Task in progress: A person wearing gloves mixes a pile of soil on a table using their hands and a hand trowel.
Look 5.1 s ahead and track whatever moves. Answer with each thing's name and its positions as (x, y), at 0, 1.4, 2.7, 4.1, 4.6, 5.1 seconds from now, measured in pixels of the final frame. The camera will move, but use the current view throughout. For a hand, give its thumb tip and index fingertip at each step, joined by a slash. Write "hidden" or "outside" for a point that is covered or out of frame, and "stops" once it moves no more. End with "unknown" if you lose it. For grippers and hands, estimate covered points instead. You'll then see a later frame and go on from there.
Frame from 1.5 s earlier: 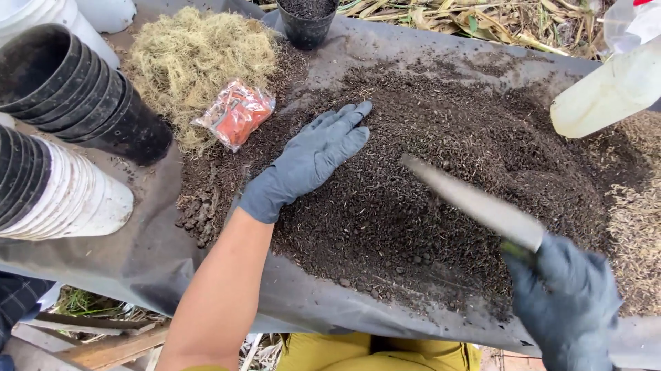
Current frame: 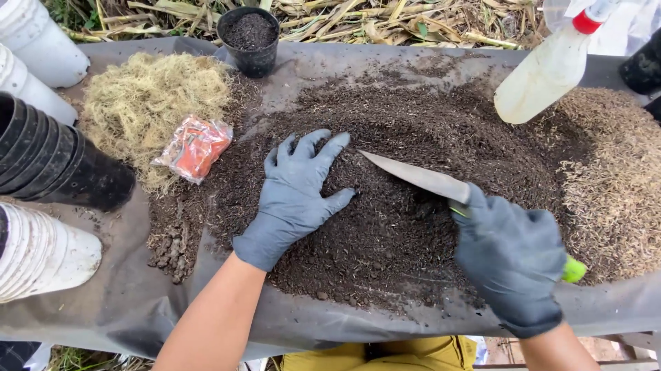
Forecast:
hand trowel with grey and green handle: (463, 198) (519, 140) (476, 118) (552, 160) (566, 163) (566, 163)
pile of dark soil: (403, 191) (402, 189) (408, 206) (405, 196) (410, 198) (406, 202)
left hand: (352, 195)/(344, 137) (320, 147)/(304, 114) (324, 156)/(325, 117) (335, 163)/(324, 117) (297, 190)/(269, 142) (390, 146)/(355, 99)
right hand: (464, 196)/(481, 223) (508, 130)/(514, 149) (483, 116)/(467, 104) (553, 162)/(556, 158) (521, 224)/(558, 173) (409, 182)/(432, 115)

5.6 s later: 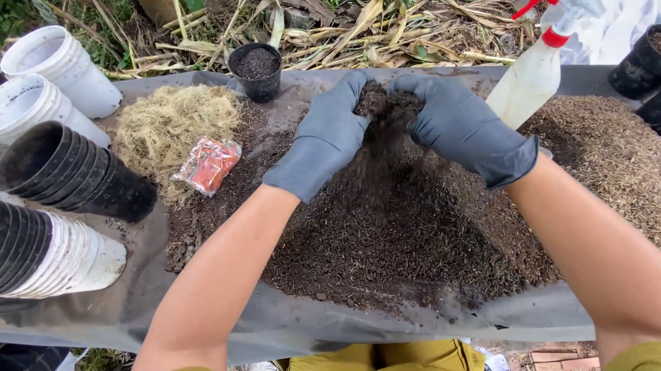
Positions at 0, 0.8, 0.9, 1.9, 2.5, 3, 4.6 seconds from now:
left hand: (367, 120)/(371, 76) (370, 226)/(363, 120) (364, 233)/(356, 128) (362, 119)/(355, 129) (306, 146)/(309, 137) (312, 146)/(311, 142) (277, 143)/(294, 139)
right hand: (397, 122)/(379, 92) (405, 216)/(390, 121) (412, 228)/(406, 123) (400, 133)/(408, 108) (335, 172)/(339, 142) (403, 163)/(382, 143) (379, 267)/(348, 268)

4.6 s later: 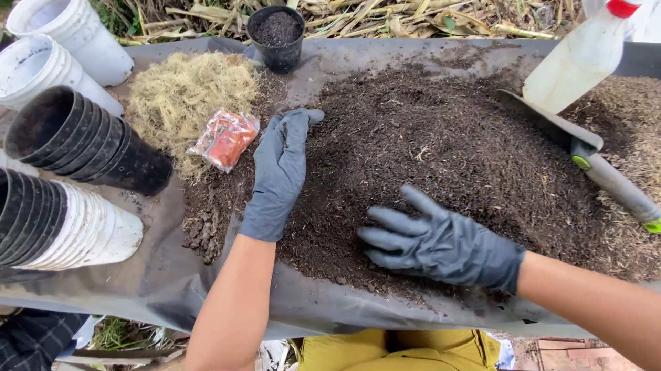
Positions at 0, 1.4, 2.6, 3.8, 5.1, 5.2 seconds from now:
pile of dark soil: (434, 180) (410, 189) (424, 186) stops
left hand: (302, 119)/(319, 115) (285, 198)/(246, 164) (340, 95)/(349, 80) (357, 181)/(369, 154) (362, 193)/(301, 112) (360, 192)/(300, 114)
right hand: (403, 255)/(370, 255) (432, 185)/(428, 145) (535, 220)/(552, 183) (462, 225)/(467, 162) (361, 91)/(357, 83) (350, 111)/(344, 99)

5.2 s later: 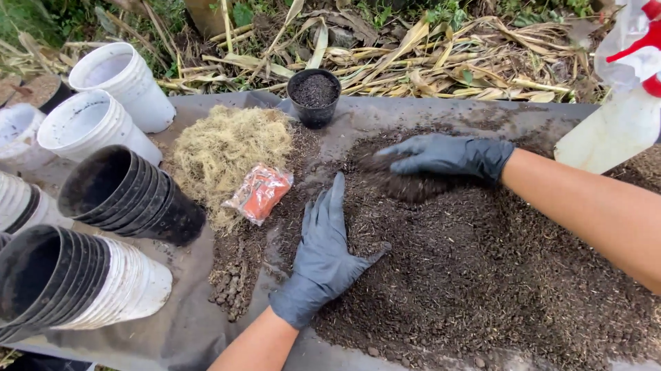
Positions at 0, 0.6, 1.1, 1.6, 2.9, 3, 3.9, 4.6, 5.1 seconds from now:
pile of dark soil: (465, 253) (468, 253) (468, 253) (450, 250) (474, 256) (474, 256) (456, 262) (449, 252) (446, 248)
left hand: (394, 253)/(338, 174) (389, 251)/(330, 178) (365, 231)/(337, 181) (371, 237)/(386, 201) (369, 203)/(329, 152) (371, 203)/(329, 153) (379, 221)/(389, 189) (379, 218)/(374, 180) (383, 220)/(373, 182)
right hand: (386, 171)/(377, 157) (373, 150)/(365, 132) (397, 198)/(393, 206) (495, 244)/(474, 225) (385, 113)/(367, 133) (392, 107)/(379, 122) (467, 224)/(442, 197) (459, 169)/(459, 159) (563, 228)/(549, 196)

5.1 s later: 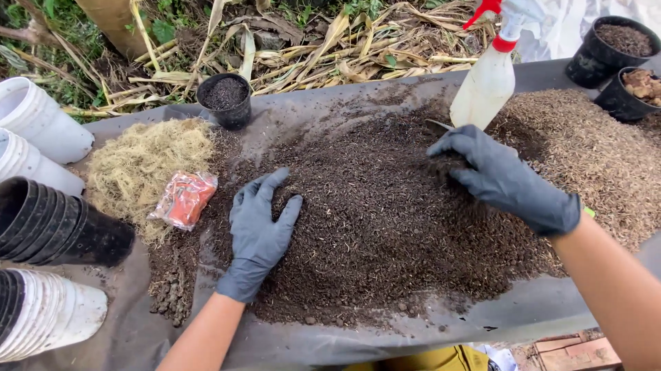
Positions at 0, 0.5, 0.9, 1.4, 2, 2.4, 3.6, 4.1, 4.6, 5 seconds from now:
left hand: (299, 202)/(285, 170) (309, 214)/(313, 178) (323, 215)/(322, 174) (305, 201)/(313, 181) (293, 204)/(307, 187) (288, 199)/(302, 189) (303, 195)/(294, 164) (306, 197)/(302, 166) (289, 192)/(286, 155) (285, 189)/(290, 170)
right hand: (448, 177)/(435, 153) (434, 189)/(395, 172) (362, 216)/(339, 200) (426, 178)/(415, 172) (434, 185)/(417, 171) (434, 185)/(418, 172) (431, 185)/(417, 171) (426, 174)/(418, 160) (366, 224)/(331, 224) (334, 206)/(309, 182)

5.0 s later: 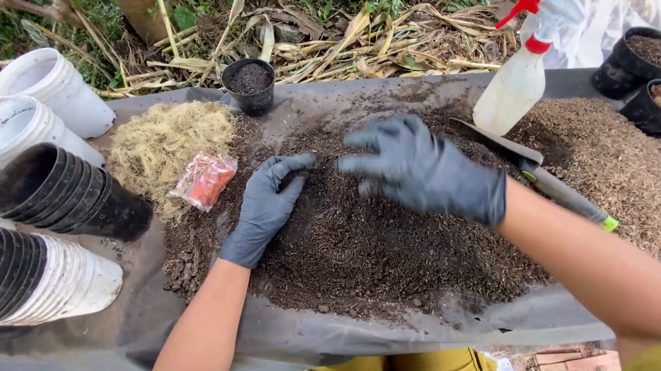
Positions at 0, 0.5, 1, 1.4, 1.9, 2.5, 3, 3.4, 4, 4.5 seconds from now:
pile of dark soil: (387, 222) (398, 204) (388, 215) (384, 216) (387, 219) (388, 211) (389, 216) (398, 205) (397, 210) (393, 218)
left hand: (307, 179)/(313, 160) (273, 152)/(287, 140) (337, 231)/(295, 150) (346, 193)/(339, 151) (329, 163)/(323, 131) (285, 162)/(291, 139) (328, 196)/(317, 159) (303, 193)/(324, 162) (268, 166)/(287, 151) (289, 169)/(291, 152)
right hand: (358, 197)/(334, 172) (320, 252)/(300, 236) (454, 187)/(468, 141) (412, 178)/(395, 142) (366, 189)/(344, 159) (415, 192)/(397, 149) (374, 187)/(354, 173) (411, 279)/(375, 285) (327, 294)/(290, 284) (351, 198)/(337, 181)

